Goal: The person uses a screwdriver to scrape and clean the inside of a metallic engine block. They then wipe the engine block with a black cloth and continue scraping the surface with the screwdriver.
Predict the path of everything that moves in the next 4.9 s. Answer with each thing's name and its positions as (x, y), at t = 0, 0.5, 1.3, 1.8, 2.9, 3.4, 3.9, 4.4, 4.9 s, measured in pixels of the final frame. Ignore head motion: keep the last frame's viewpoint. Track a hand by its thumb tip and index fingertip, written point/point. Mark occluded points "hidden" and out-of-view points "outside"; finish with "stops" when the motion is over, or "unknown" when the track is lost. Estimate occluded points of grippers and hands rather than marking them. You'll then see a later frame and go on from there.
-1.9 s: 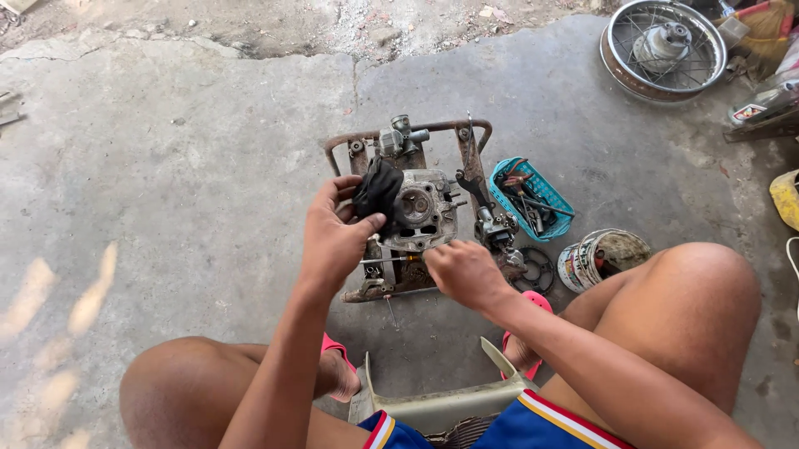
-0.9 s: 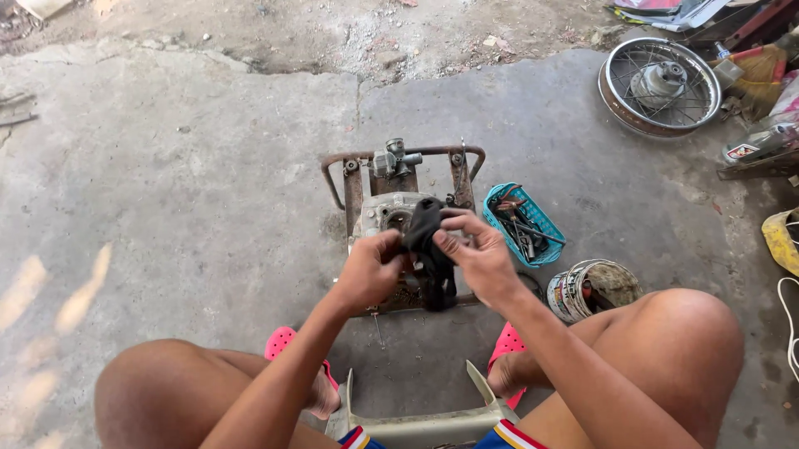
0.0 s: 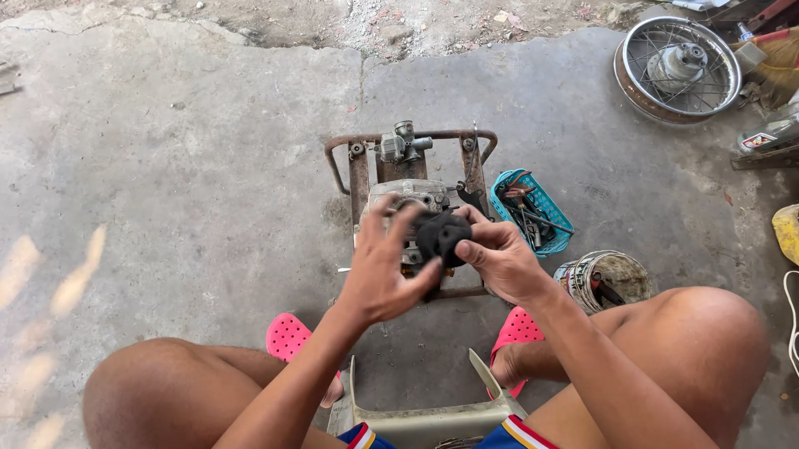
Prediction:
black cloth: (441, 239) (448, 201) (409, 219) (414, 204) (390, 229) (440, 206) (432, 249) (415, 249) (363, 221)
left hand: (442, 260)/(426, 198) (419, 243)/(398, 185) (410, 261)/(377, 183) (407, 256)/(377, 181) (404, 257)/(374, 180) (421, 262)/(378, 179) (418, 260)/(377, 180) (388, 257)/(386, 172) (362, 230)/(363, 208)
right hand: (452, 244)/(448, 246) (450, 211)/(447, 204) (420, 226)/(417, 231) (416, 225)/(401, 224) (397, 258)/(400, 260) (428, 234)/(420, 224) (434, 262)/(443, 248) (427, 260)/(420, 244) (459, 269)/(460, 255)

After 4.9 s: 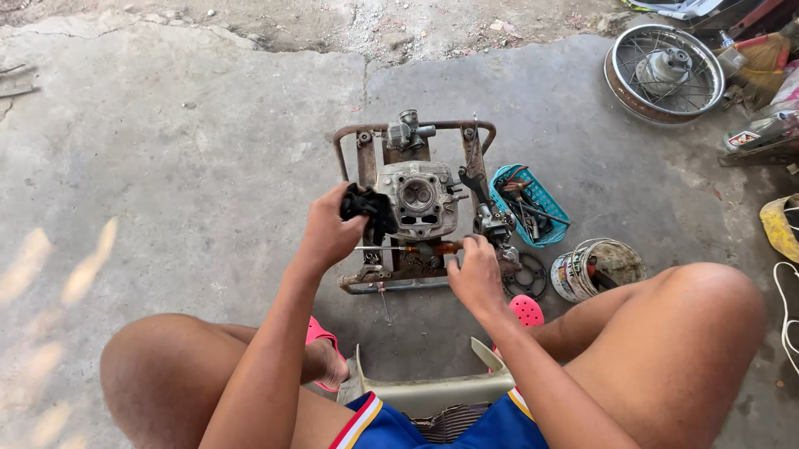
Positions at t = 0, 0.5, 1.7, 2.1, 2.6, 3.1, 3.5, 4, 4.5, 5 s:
black cloth: (367, 210) (352, 224) hidden (389, 253) stops
flathead screwdriver with amber handle: (415, 248) (411, 246) (459, 236) (451, 293) (450, 289) (452, 285) (453, 285) (451, 287) (453, 282) (450, 280)
left hand: (367, 217)/(367, 197) (345, 231)/(343, 214) (381, 239)/(378, 184) (404, 227)/(389, 182) (405, 235)/(390, 196) stops
right hand: (458, 257)/(458, 245) (446, 248)/(450, 240) (458, 251)/(452, 264) (466, 312)/(455, 287) (459, 310)/(449, 289) (463, 306)/(451, 285) (465, 307)/(454, 285) (462, 306)/(449, 284) (463, 304)/(450, 280) (463, 296)/(452, 279)

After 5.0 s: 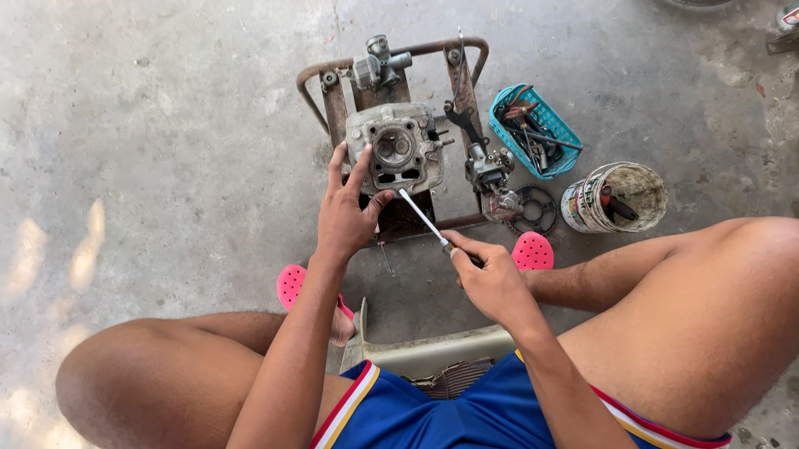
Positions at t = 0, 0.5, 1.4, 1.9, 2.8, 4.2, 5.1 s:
left hand: (394, 190)/(371, 145) (394, 193)/(369, 145) (395, 189)/(367, 144) (396, 192)/(370, 147) (417, 189)/(409, 175) (416, 182)/(410, 175) (415, 177)/(412, 175)
right hand: (457, 254)/(445, 235) (453, 253)/(441, 235) (460, 261)/(445, 238) (446, 246)/(435, 225) (446, 251)/(439, 227) (456, 255)/(447, 229) (446, 242)/(437, 222)

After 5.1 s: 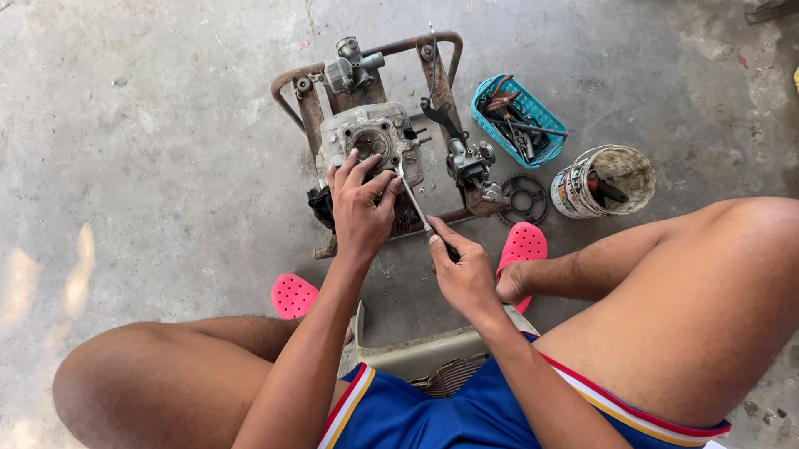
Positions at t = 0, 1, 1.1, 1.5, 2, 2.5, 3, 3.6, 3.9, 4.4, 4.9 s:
flathead screwdriver with amber handle: (426, 223) (427, 224) (429, 224) (431, 223) (422, 225) (419, 221) (430, 210) (419, 182) (422, 187) (425, 196) (406, 223)
thin metal head gasket: (372, 152) (372, 152) (372, 152) (372, 152) (372, 156) (371, 158) (371, 155) (368, 155) (369, 152) (363, 146) (298, 134)
left hand: (400, 177)/(397, 175) (397, 181)/(397, 178) (397, 180)/(397, 176) (399, 182)/(399, 179) (399, 183)/(399, 179) (399, 185)/(399, 180) (400, 183)/(399, 179) (395, 181)/(396, 175) (394, 177)/(394, 170) (386, 176)/(384, 170) (303, 162)/(303, 153)
right hand: (435, 241)/(425, 221) (438, 240)/(426, 221) (441, 239)/(428, 220) (446, 242)/(432, 220) (431, 239)/(420, 216) (432, 231)/(421, 217) (439, 226)/(429, 206) (428, 194)/(417, 176) (430, 198)/(419, 180) (436, 210)/(425, 192) (423, 240)/(409, 220)

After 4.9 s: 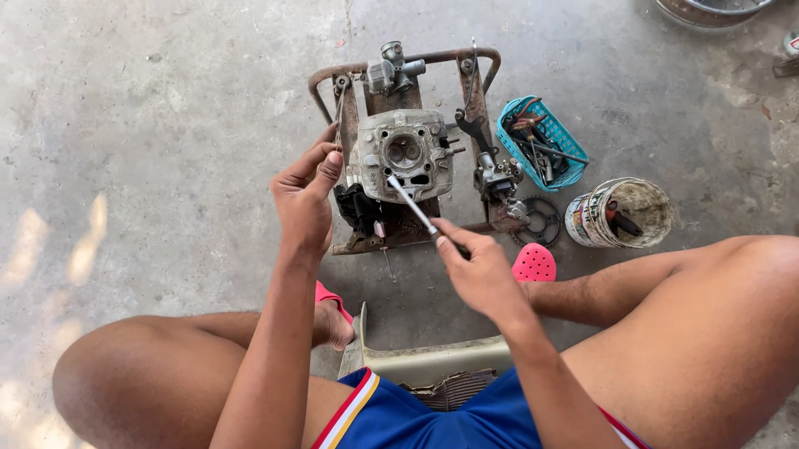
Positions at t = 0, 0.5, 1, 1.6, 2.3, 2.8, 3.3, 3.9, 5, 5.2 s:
flathead screwdriver with amber handle: (429, 227) (443, 199) (451, 194) (453, 206) (440, 215) (412, 221) (419, 224) (414, 233) (418, 225) (415, 221)
thin metal head gasket: (340, 125) (344, 161) (370, 177) (310, 106) (342, 118) stops
left hand: (339, 154)/(340, 144) (303, 158)/(313, 158) (333, 167)/(344, 164) (280, 115)/(282, 109) (330, 119)/(311, 99) (428, 178)/(473, 214) (387, 180)/(354, 135) (383, 177)/(364, 138) (380, 179)/(359, 138) (385, 171)/(358, 132)
right hand: (446, 246)/(433, 224) (457, 218)/(444, 197) (462, 218)/(458, 191) (462, 230)/(458, 204) (449, 247)/(445, 216) (419, 253)/(412, 217) (429, 247)/(423, 221) (423, 258)/(413, 231) (427, 247)/(415, 222) (422, 245)/(415, 218)

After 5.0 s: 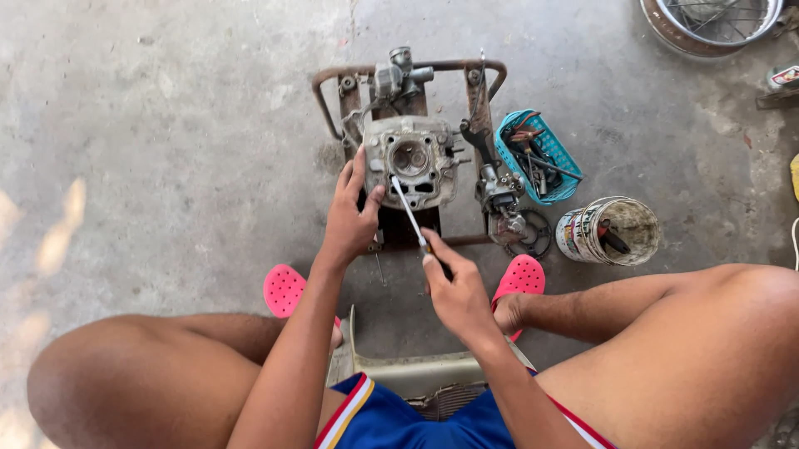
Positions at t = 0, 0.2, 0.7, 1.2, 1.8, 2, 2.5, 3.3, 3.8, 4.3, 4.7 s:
flathead screwdriver with amber handle: (421, 238) (418, 234) (409, 232) (409, 220) (408, 220) (409, 220) (410, 226) (417, 220) (432, 192) (431, 199) (423, 202)
left hand: (382, 188)/(363, 144) (387, 181)/(363, 138) (389, 182)/(366, 139) (385, 178)/(361, 139) (390, 183)/(366, 143) (387, 179)/(364, 140) (386, 175)/(360, 139) (386, 178)/(359, 138) (379, 180)/(353, 140) (363, 203)/(360, 150) (379, 198)/(367, 125)
right hand: (430, 261)/(418, 235) (424, 259)/(417, 230) (419, 250)/(410, 223) (418, 239)/(411, 216) (416, 236)/(409, 214) (417, 238)/(411, 216) (420, 245)/(414, 222) (429, 239)/(421, 214) (443, 228)/(437, 195) (448, 232)/(439, 192) (440, 242)/(430, 200)

